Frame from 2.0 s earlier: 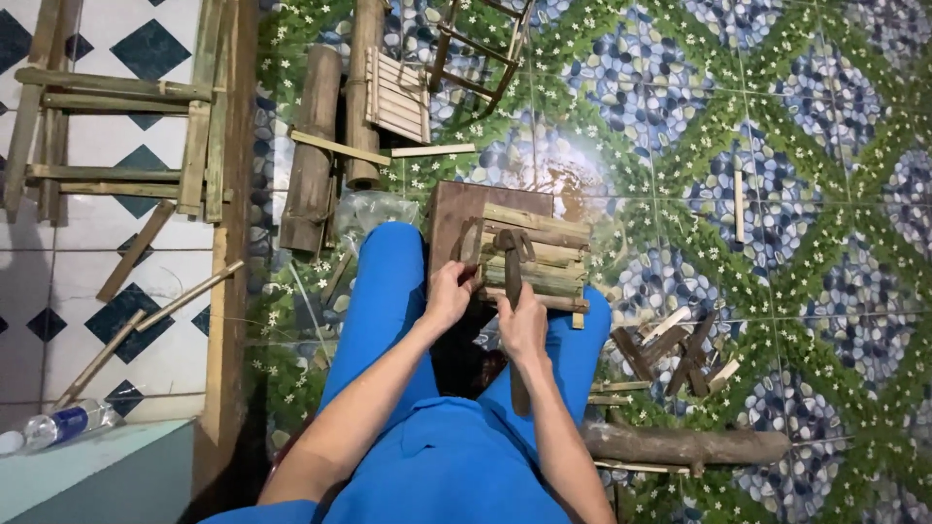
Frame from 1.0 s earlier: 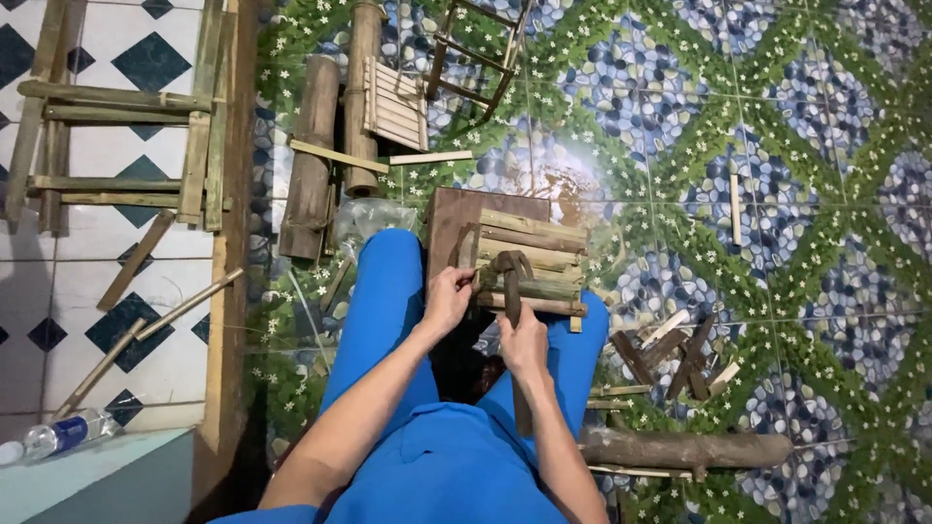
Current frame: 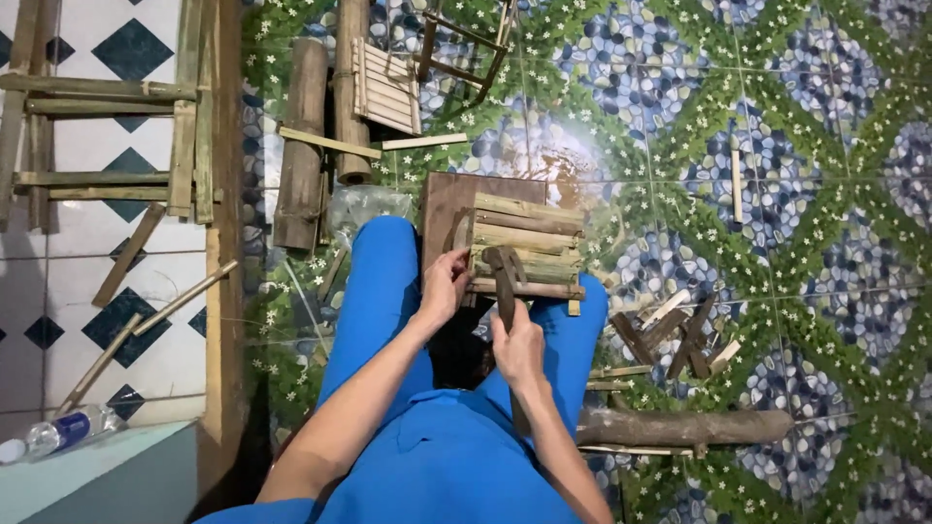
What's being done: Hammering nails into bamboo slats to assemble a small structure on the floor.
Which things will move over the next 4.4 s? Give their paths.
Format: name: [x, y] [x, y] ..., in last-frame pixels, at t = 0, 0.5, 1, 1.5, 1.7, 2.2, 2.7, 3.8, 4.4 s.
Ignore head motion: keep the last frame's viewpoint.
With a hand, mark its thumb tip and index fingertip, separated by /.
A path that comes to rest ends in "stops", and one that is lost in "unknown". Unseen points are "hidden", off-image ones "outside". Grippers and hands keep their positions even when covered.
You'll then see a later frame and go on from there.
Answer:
claw hammer with wooden handle: [508, 313] [505, 319] [506, 320] [510, 326] [513, 330] [510, 338] [520, 327] [524, 326] [534, 314]
small structure of green and brown bamboo slats: [524, 247] [524, 249] [526, 247] [526, 249] [524, 247] [526, 251] [526, 248] [506, 261] [505, 256]
left hand: [469, 274]/[467, 252] [470, 273]/[470, 251] [468, 273]/[472, 253] [463, 286]/[465, 278] [466, 285]/[465, 279] [467, 284]/[465, 279] [476, 277]/[469, 279] [468, 280]/[461, 283] [466, 277]/[458, 285]
right hand: [493, 318]/[503, 310] [493, 322]/[499, 315] [490, 329]/[498, 321] [501, 328]/[504, 326] [501, 337]/[507, 330] [497, 346]/[503, 334] [506, 330]/[516, 317] [509, 329]/[503, 330] [523, 317]/[517, 321]

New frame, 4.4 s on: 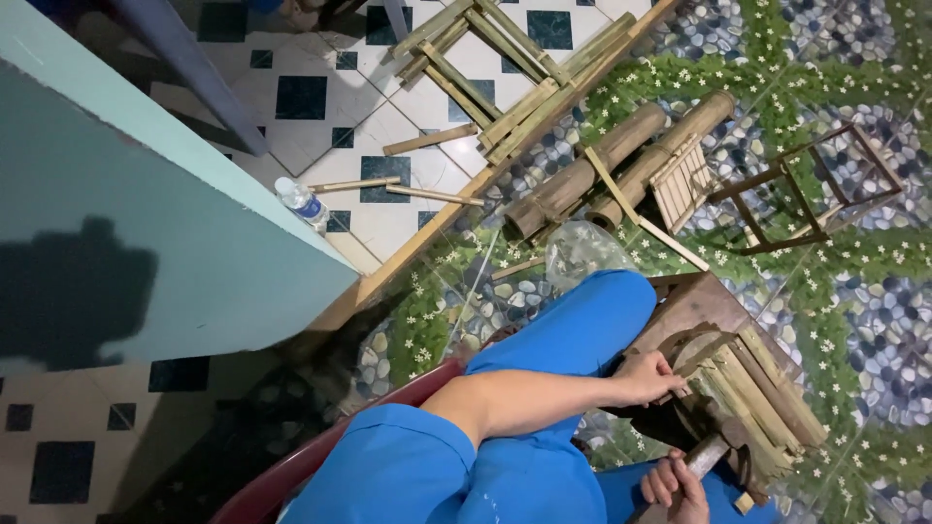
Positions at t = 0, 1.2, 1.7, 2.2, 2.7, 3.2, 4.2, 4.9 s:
claw hammer with wooden handle: [696, 466] [688, 471] [671, 475] [676, 477] [680, 476] [688, 484] [744, 494] [748, 474]
small structure of green and brown bamboo slats: [746, 399] [758, 404] [752, 405] [750, 410] [751, 403] [724, 388] [715, 375] [707, 371]
left hand: [686, 380]/[669, 380] [707, 337]/[694, 329] [720, 372]/[708, 341] [759, 348]/[739, 328] [760, 335]/[736, 331] [723, 339]/[713, 327] [698, 349]/[692, 329] [691, 349]/[674, 315]
right hand: [681, 457]/[672, 454] [676, 461]/[665, 454] [666, 454]/[658, 449] [668, 454]/[664, 456] [670, 451]/[665, 447] [674, 461]/[674, 451] [736, 479]/[733, 482] [741, 465]/[742, 462]

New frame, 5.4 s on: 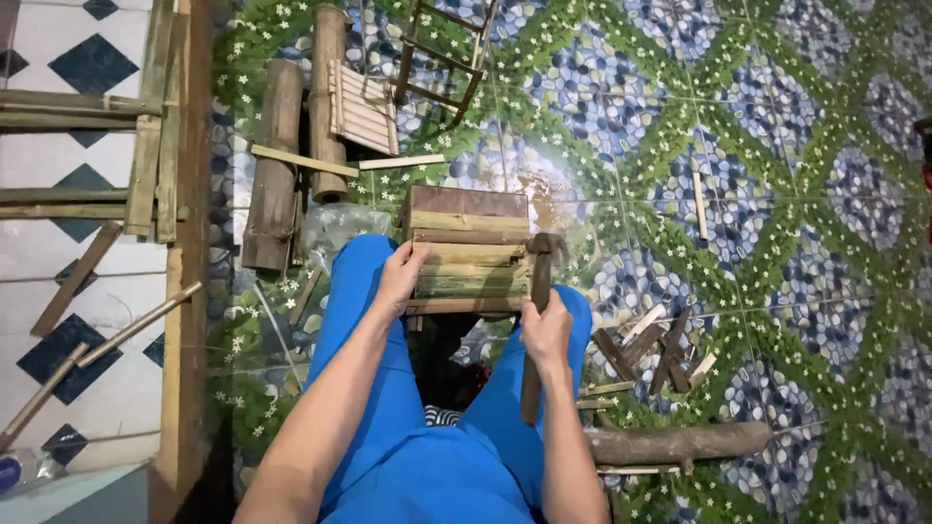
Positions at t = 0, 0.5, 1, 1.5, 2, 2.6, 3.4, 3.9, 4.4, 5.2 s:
claw hammer with wooden handle: [537, 311] [542, 298] [538, 281] [506, 329] [508, 338] [538, 361] [537, 353] [546, 378] [546, 371] [508, 367]
left hand: [438, 241]/[417, 237] [430, 247]/[420, 240] [426, 247]/[418, 244] [421, 250]/[413, 245] [419, 245]/[412, 244] [436, 274]/[415, 249] [443, 273]/[412, 247] [439, 280]/[415, 248] [440, 275]/[423, 250] [434, 267]/[408, 248]
right hand: [525, 305]/[527, 306] [534, 294]/[532, 294] [530, 277]/[526, 280] [495, 325]/[499, 325] [496, 337]/[496, 340] [525, 355]/[527, 363] [526, 347]/[528, 351] [534, 368]/[535, 375] [534, 361]/[536, 368] [492, 360]/[496, 348]

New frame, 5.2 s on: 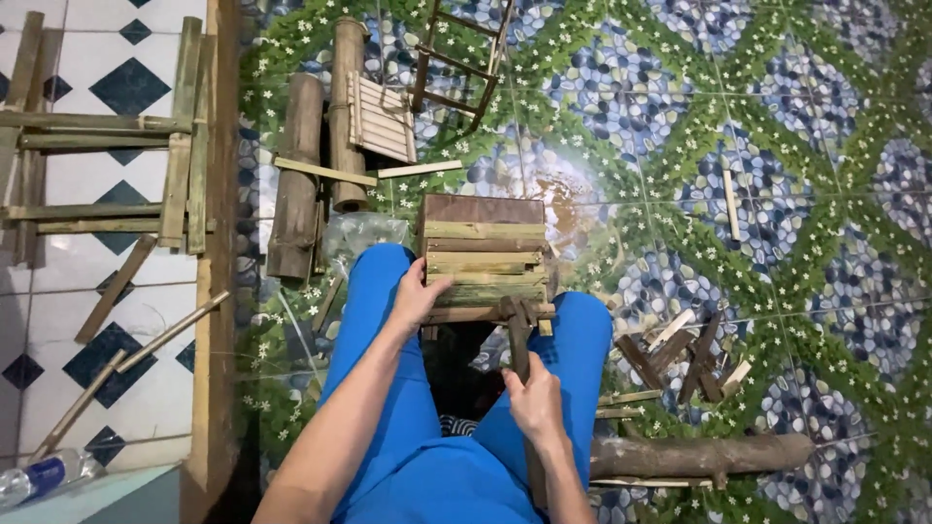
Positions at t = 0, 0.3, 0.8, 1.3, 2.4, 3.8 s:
claw hammer with wooden handle: [523, 378] [501, 371] [517, 373] [560, 384] [480, 358] [577, 295]
small structure of green and brown bamboo slats: [485, 272] [484, 274] [484, 272] [490, 260] [488, 244] [489, 241]
left hand: [448, 276]/[424, 258] [432, 266]/[422, 263] [445, 268]/[425, 265] [460, 270]/[444, 253] [445, 290]/[447, 287] [448, 300]/[448, 309]
right hand: [506, 371]/[510, 359] [484, 370]/[491, 363] [499, 365]/[501, 367] [544, 367]/[546, 366] [460, 358]/[468, 341] [563, 286]/[570, 285]

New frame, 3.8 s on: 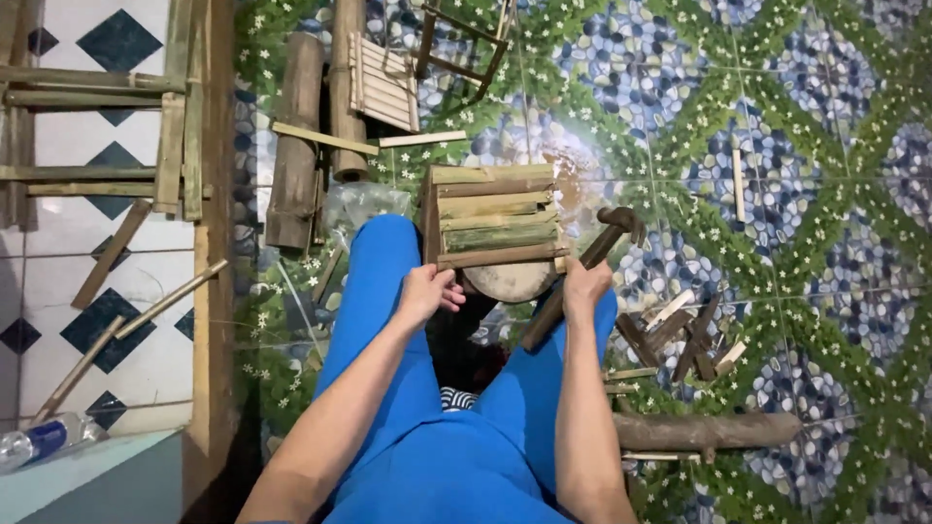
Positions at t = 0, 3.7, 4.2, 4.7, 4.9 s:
claw hammer with wooden handle: [582, 274] hidden hidden [581, 342] [570, 335]
yellow-green bamboo slat: hidden [317, 199] [318, 218] [370, 140] [496, 258]
left hand: [452, 275]/[452, 284] [284, 221]/[276, 216] [325, 239]/[319, 239] [327, 195]/[332, 170] [435, 264]/[448, 247]

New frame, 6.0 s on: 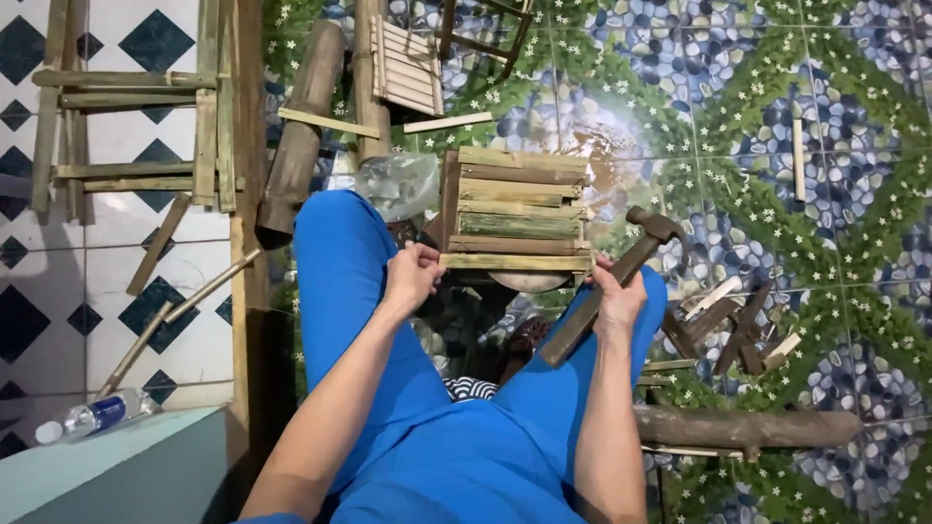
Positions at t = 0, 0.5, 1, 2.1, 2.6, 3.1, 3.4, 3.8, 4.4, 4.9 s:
claw hammer with wooden handle: [607, 285] [603, 287] [596, 289] [628, 310] [674, 329] [669, 304] [700, 287] [752, 234] [711, 304] [714, 341]
thin tan bamboo slat: hidden hidden hidden hidden hidden hidden hidden hidden [506, 338] [503, 305]
left hand: [441, 269]/[439, 259] [448, 256]/[439, 250] [443, 248]/[431, 243] [433, 244]/[415, 232] [430, 236]/[407, 227] [453, 341]/[449, 343] [475, 329]/[470, 329] [498, 268]/[498, 273] [490, 328]/[487, 328] [486, 300]/[490, 298]
right hand: [594, 267]/[611, 262] [587, 269]/[601, 264] [586, 272]/[589, 271] [614, 289]/[627, 287] [655, 310]/[667, 305] [643, 303]/[656, 291] [682, 303]/[681, 297] [690, 246]/[691, 238] [698, 301]/[707, 286] [713, 320]/[725, 309]

